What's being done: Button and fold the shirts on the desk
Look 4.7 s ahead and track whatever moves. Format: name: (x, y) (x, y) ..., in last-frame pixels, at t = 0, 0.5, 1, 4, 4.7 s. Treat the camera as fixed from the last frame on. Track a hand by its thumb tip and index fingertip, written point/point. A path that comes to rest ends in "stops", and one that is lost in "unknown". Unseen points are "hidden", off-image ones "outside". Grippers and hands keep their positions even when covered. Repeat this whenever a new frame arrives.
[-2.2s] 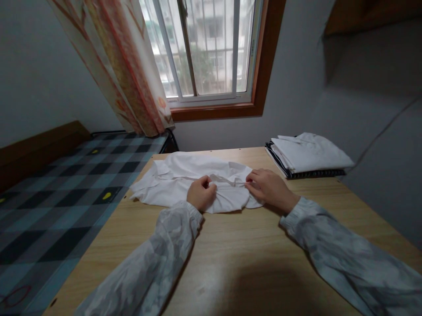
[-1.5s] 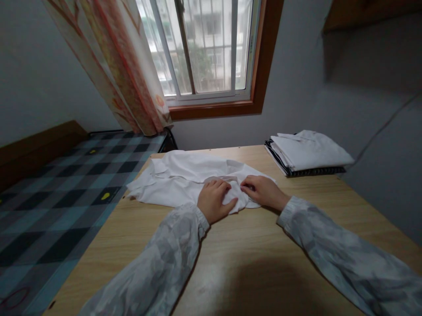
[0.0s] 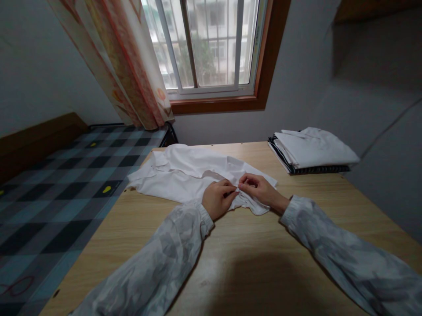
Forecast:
white button-up shirt: (200, 176) (200, 175) (201, 175) (213, 214) (216, 191)
left hand: (239, 192)/(240, 195) (239, 196)/(239, 197) (239, 195)/(240, 197) (194, 173)/(185, 174) (156, 169)/(144, 173)
right hand: (238, 186)/(240, 188) (238, 186)/(239, 189) (238, 187)/(240, 190) (217, 140)/(221, 143) (255, 119)/(258, 120)

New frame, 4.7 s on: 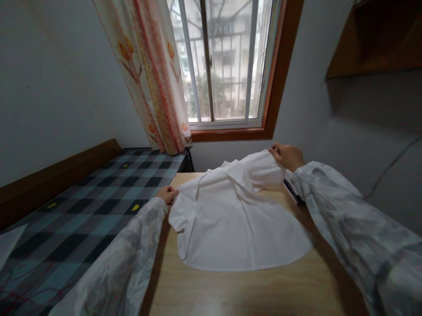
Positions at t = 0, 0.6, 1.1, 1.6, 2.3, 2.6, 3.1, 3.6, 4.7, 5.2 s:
white button-up shirt: (234, 213) (223, 213) (217, 213) (199, 203) (190, 204) (195, 202) (196, 200) (180, 198) stops
white button-up shirt: (324, 179) (324, 179) (324, 179) (324, 179) (324, 174) (324, 174) (311, 177) (260, 205) (240, 208) (252, 195)
left hand: (185, 191)/(175, 193) (207, 205)/(199, 202) (199, 219)/(196, 200) (191, 215)/(187, 198) (180, 204)/(175, 196) (196, 205)/(192, 198) (216, 200)/(213, 194) (237, 209)/(228, 200) (199, 180)/(197, 181) (199, 178)/(198, 178)
right hand: (268, 153)/(271, 152) (229, 203)/(229, 184) (239, 206)/(240, 189) unknown

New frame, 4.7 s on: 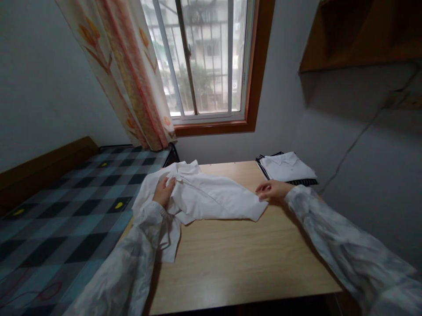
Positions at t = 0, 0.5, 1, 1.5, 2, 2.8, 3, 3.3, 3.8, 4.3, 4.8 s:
white button-up shirt: (214, 197) (223, 186) (222, 194) (228, 186) (240, 195) (250, 196) stops
right hand: (259, 198)/(258, 192) (271, 166)/(272, 170) (258, 196)/(256, 188) (271, 164)/(277, 168) (286, 173)/(296, 171) (210, 198)/(211, 193) (209, 194)/(210, 196) (211, 193)/(210, 196) (207, 198)/(210, 197) stops

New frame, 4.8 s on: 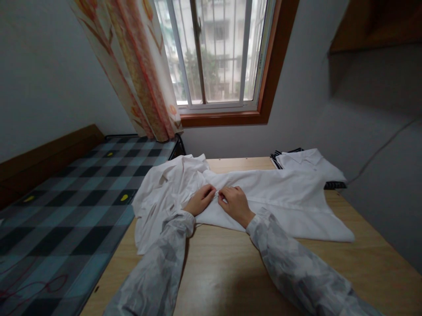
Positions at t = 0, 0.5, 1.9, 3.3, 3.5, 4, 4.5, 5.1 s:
left hand: (216, 191)/(216, 195) (217, 191)/(216, 196) (219, 191)/(217, 196) (212, 186)/(209, 190) (206, 196)/(198, 195) (207, 200)/(202, 196) (217, 189)/(214, 188) (219, 190)/(219, 192)
right hand: (221, 196)/(220, 197) (218, 196)/(219, 198) (217, 196)/(220, 198) (221, 197)/(223, 198) (219, 199)/(219, 193) (216, 200)/(216, 199) (216, 195)/(215, 191) (222, 189)/(223, 192)

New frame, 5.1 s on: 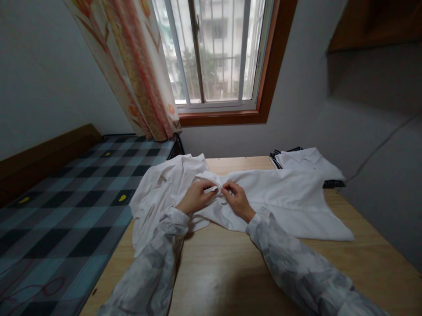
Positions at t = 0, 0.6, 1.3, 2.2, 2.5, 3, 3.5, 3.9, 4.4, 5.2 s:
left hand: (219, 190)/(219, 192) (215, 197)/(224, 194) (204, 192)/(207, 184) (242, 195)/(241, 197) (242, 194)/(242, 197) (243, 195)/(242, 198) (243, 194)/(241, 198) (239, 188)/(238, 191) (255, 197)/(256, 194) (270, 199)/(267, 200)
right hand: (222, 189)/(222, 192) (223, 186)/(224, 190) (246, 202)/(246, 200) (247, 198)/(247, 200) (243, 201)/(245, 199) (245, 201)/(246, 204) (245, 199)/(242, 202) (260, 201)/(259, 198) (267, 197)/(265, 200) (267, 200)/(269, 204)

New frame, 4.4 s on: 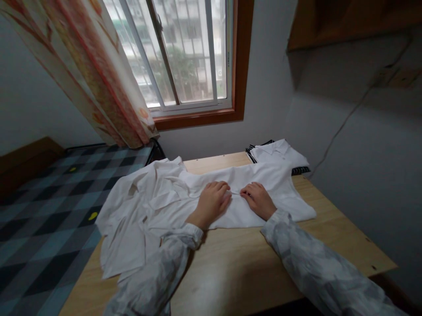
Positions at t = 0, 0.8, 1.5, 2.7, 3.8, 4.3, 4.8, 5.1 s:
white button-up shirt: (241, 195) (238, 195) (238, 195) (237, 196) (237, 196) (236, 197) (234, 196) (232, 194)
left hand: (230, 195)/(231, 192) (243, 195)/(242, 197) (244, 197)/(243, 200) (245, 194)/(243, 198) (244, 199)/(242, 200) (238, 191)/(236, 194) (236, 191)/(231, 192) (253, 194)/(257, 191)
right hand: (242, 193)/(241, 196) (243, 196)/(245, 200) (244, 197)/(243, 202) (245, 197)/(246, 200) (245, 199)/(245, 202) (247, 204)/(245, 205) (262, 196)/(264, 191) (263, 196)/(262, 196)

